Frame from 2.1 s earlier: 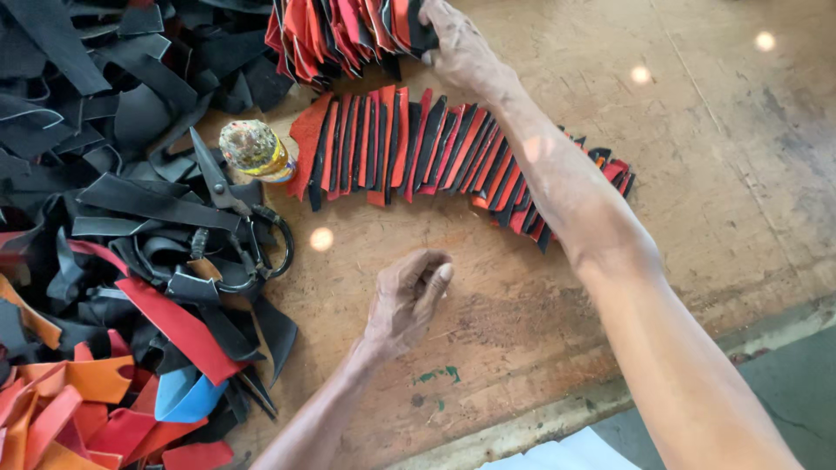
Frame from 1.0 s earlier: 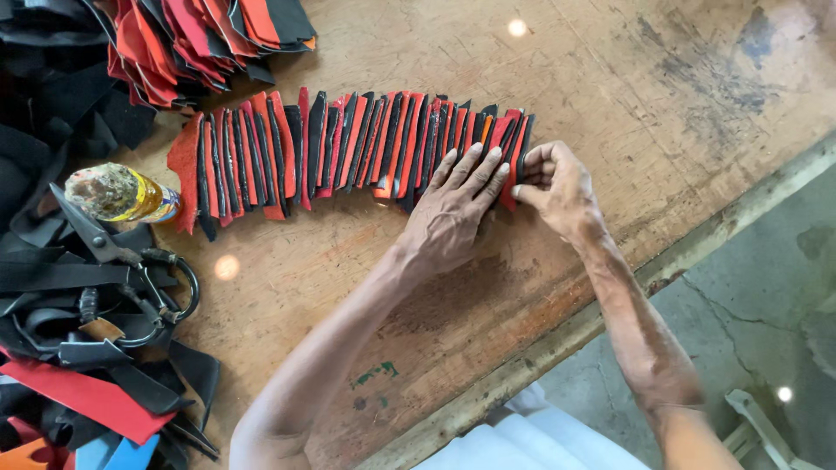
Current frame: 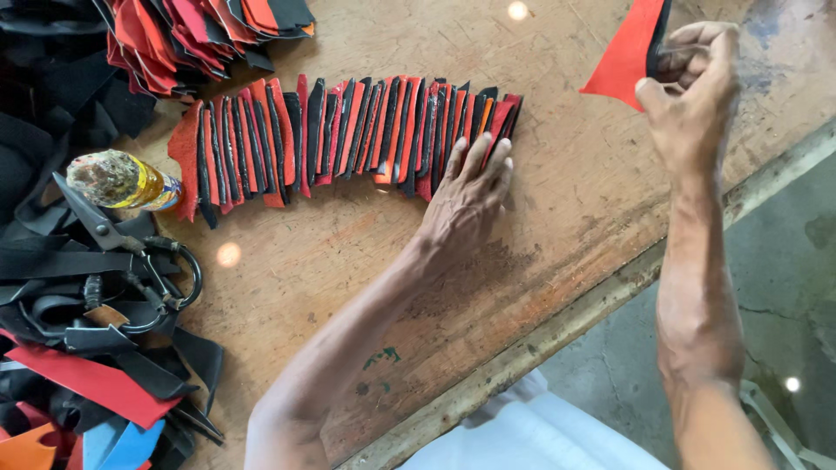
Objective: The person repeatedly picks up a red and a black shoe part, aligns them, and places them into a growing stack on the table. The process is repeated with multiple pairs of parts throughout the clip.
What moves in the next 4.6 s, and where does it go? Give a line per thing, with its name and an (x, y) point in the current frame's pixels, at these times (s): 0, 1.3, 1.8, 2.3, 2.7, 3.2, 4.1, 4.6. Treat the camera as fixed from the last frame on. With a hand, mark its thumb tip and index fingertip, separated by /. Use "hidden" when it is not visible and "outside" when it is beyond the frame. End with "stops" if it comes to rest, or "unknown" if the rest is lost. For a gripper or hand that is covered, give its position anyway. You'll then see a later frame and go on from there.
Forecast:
orange-red flared leather piece: (627, 59) (310, 238) (286, 222) (292, 216) (297, 216) (298, 217) (299, 218) (307, 219)
black tapered leather piece: (660, 37) (387, 262) (381, 216) (350, 201) stops
left hand: (494, 192)/(517, 143) (282, 236)/(305, 231) (319, 243)/(323, 227) (326, 257)/(323, 232) (330, 258)/(326, 230) (332, 259)/(327, 230) (339, 256)/(329, 231) (338, 260)/(334, 234)
right hand: (651, 74)/(665, 50) (412, 249)/(413, 222) (374, 220)/(370, 202) (357, 247)/(355, 215) (350, 251)/(343, 217) stops

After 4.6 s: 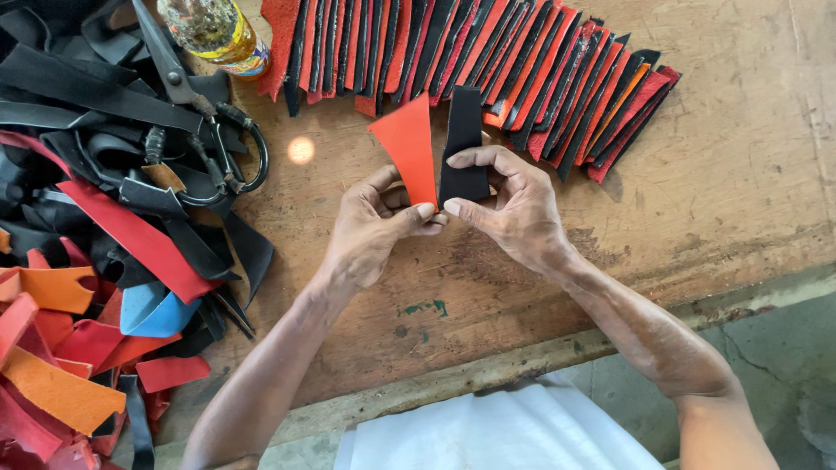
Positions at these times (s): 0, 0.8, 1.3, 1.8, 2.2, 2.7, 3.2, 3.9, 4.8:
orange-red flared leather piece: (409, 145) (419, 146) (420, 151) (410, 153) (416, 157) (415, 172) (411, 171) stops
black tapered leather piece: (464, 146) (469, 159) (465, 166) (468, 178) (464, 178) (460, 186) (461, 198) (460, 201) (461, 188)
left hand: (429, 204)/(430, 171) (432, 208)/(431, 175) (435, 215)/(433, 180) (426, 208)/(423, 184) (435, 215)/(429, 188) (431, 215)/(428, 182) (427, 213)/(421, 173) (434, 217)/(429, 184) (429, 212)/(419, 177)
right hand: (449, 206)/(457, 163) (455, 213)/(480, 131) (456, 216)/(447, 188) (456, 214)/(449, 197) (454, 218)/(448, 198) (456, 214)/(445, 199) (455, 214)/(447, 203) (458, 209)/(450, 193) (462, 198)/(445, 193)

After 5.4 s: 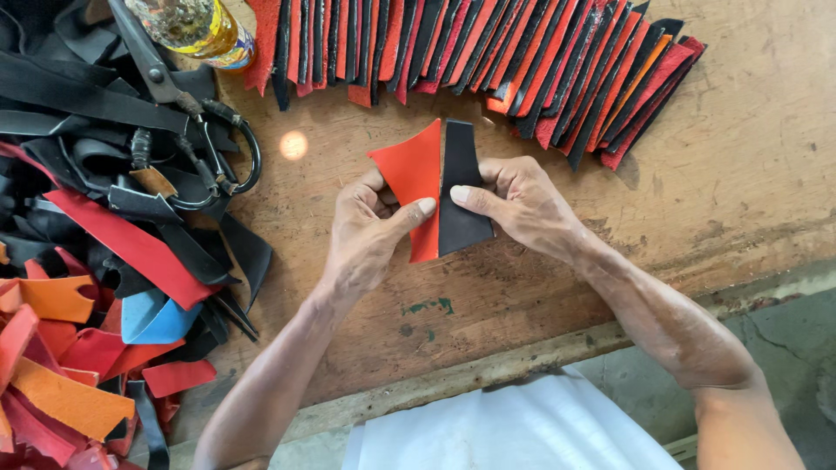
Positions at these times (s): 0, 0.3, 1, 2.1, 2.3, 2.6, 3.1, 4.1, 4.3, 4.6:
orange-red flared leather piece: (414, 180) (414, 180) (412, 186) (427, 206) (422, 194) (417, 185) (416, 190) (416, 207) stops
black tapered leather piece: (461, 187) (462, 187) (459, 194) (469, 184) (470, 189) (462, 193) (460, 197) (461, 212) stops
left hand: (430, 205)/(426, 171) (431, 204)/(423, 168) (427, 195)/(420, 170) (426, 199)/(413, 186) (428, 197)/(417, 180) (426, 196)/(414, 168) (429, 199)/(403, 163) (428, 203)/(415, 178) (435, 204)/(422, 176) (431, 214)/(428, 181)
right hand: (458, 193)/(443, 186) (456, 192)/(440, 190) (453, 199)/(441, 199) (467, 190)/(448, 183) (465, 193)/(445, 183) (458, 200)/(439, 185) (455, 204)/(440, 193) (458, 215)/(443, 200) stops

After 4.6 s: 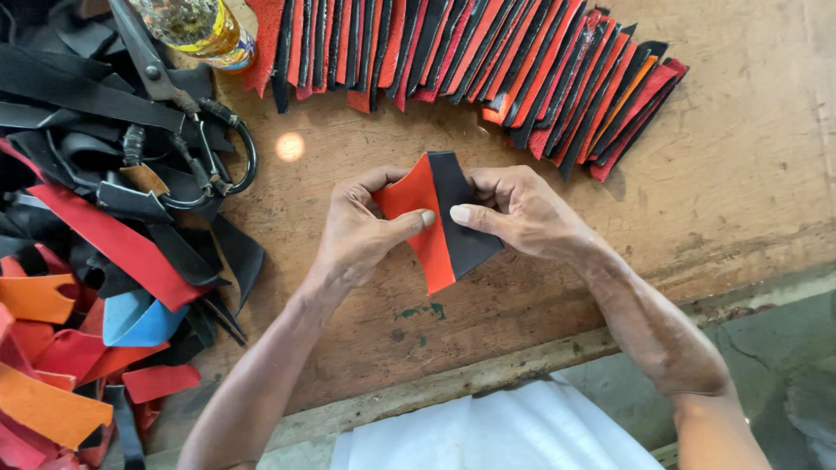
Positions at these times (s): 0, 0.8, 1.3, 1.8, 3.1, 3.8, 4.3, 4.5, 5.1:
orange-red flared leather piece: (417, 211) (416, 222) (417, 232) (421, 228) (428, 239) (430, 249) (427, 239) stops
black tapered leather piece: (458, 214) (459, 226) (462, 236) (462, 233) (470, 242) (473, 252) (469, 243) stops
right hand: (458, 216)/(441, 194) (455, 212)/(432, 191) (456, 218)/(437, 205) (458, 206)/(446, 199) (457, 195)/(454, 184) (460, 201)/(451, 194) (457, 196)/(452, 188) stops

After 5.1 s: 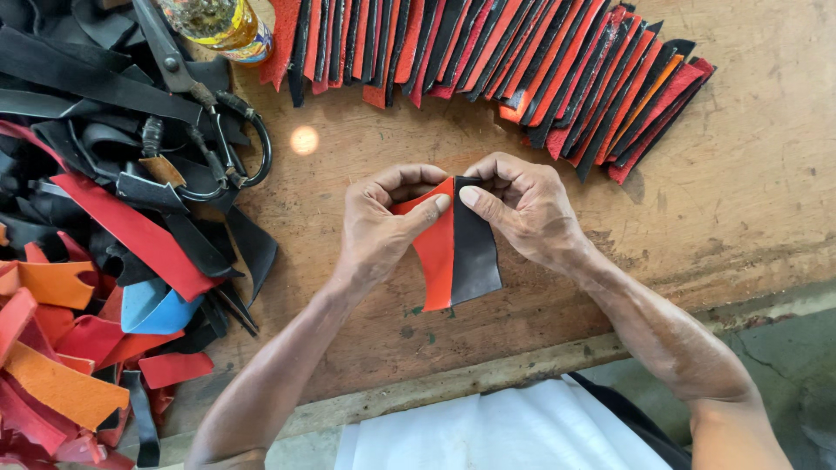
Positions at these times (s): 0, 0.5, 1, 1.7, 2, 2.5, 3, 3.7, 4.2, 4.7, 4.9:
orange-red flared leather piece: (434, 238) (435, 243) (436, 245) (420, 236) (429, 229) (431, 215) (438, 184) (452, 139) (425, 204) outside outside
black tapered leather piece: (474, 242) (477, 245) (476, 249) (454, 243) (469, 235) (473, 217) (482, 194) (494, 156) (466, 192) outside outside
left hand: (443, 201)/(442, 177) (444, 202)/(448, 190) (445, 202)/(450, 194) (434, 185)/(433, 170) (434, 197)/(436, 188) (439, 195)/(436, 179) (449, 199)/(449, 177) (456, 206)/(453, 182) (417, 169)/(426, 154) (466, 197)/(475, 182) (469, 198)/(477, 184)
right hand: (466, 194)/(462, 186) (465, 200)/(461, 193) (463, 202)/(461, 197) (466, 216)/(459, 195) (470, 207)/(466, 181) (469, 218)/(469, 214) (476, 198)/(463, 180) (477, 213)/(467, 187) (490, 216)/(493, 171) unknown

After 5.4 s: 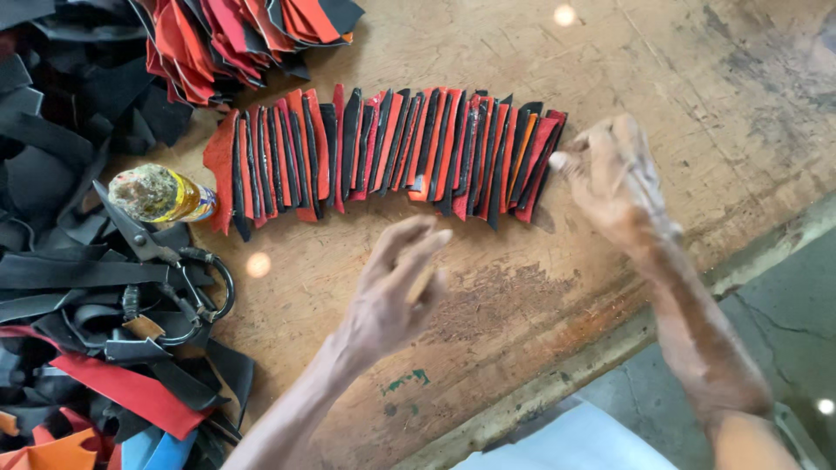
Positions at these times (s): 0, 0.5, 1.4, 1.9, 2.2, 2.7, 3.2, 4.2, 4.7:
dark red narrow leather piece: (541, 167) (541, 167) (547, 158) (681, 77) (492, 232) (380, 255) (370, 242) (395, 287) (399, 293)
black narrow leather strip: (550, 163) (550, 163) (566, 149) (716, 83) (479, 274) (435, 377) (417, 258) (408, 275) (407, 279)
left hand: (439, 269)/(442, 231) (518, 203)/(540, 149) (514, 185)/(547, 149) (513, 213)/(547, 162) (504, 212)/(537, 210) (366, 256)/(373, 238) (348, 261)/(351, 237) (363, 269)/(362, 247) (368, 268)/(368, 245)
right hand: (549, 164)/(575, 153) (541, 203)/(572, 137) (559, 179)/(575, 146) (712, 126)/(708, 114) (535, 264)/(538, 258) (452, 354)/(432, 360) (415, 268)/(399, 230) (396, 266)/(398, 258) (394, 269)/(396, 262)

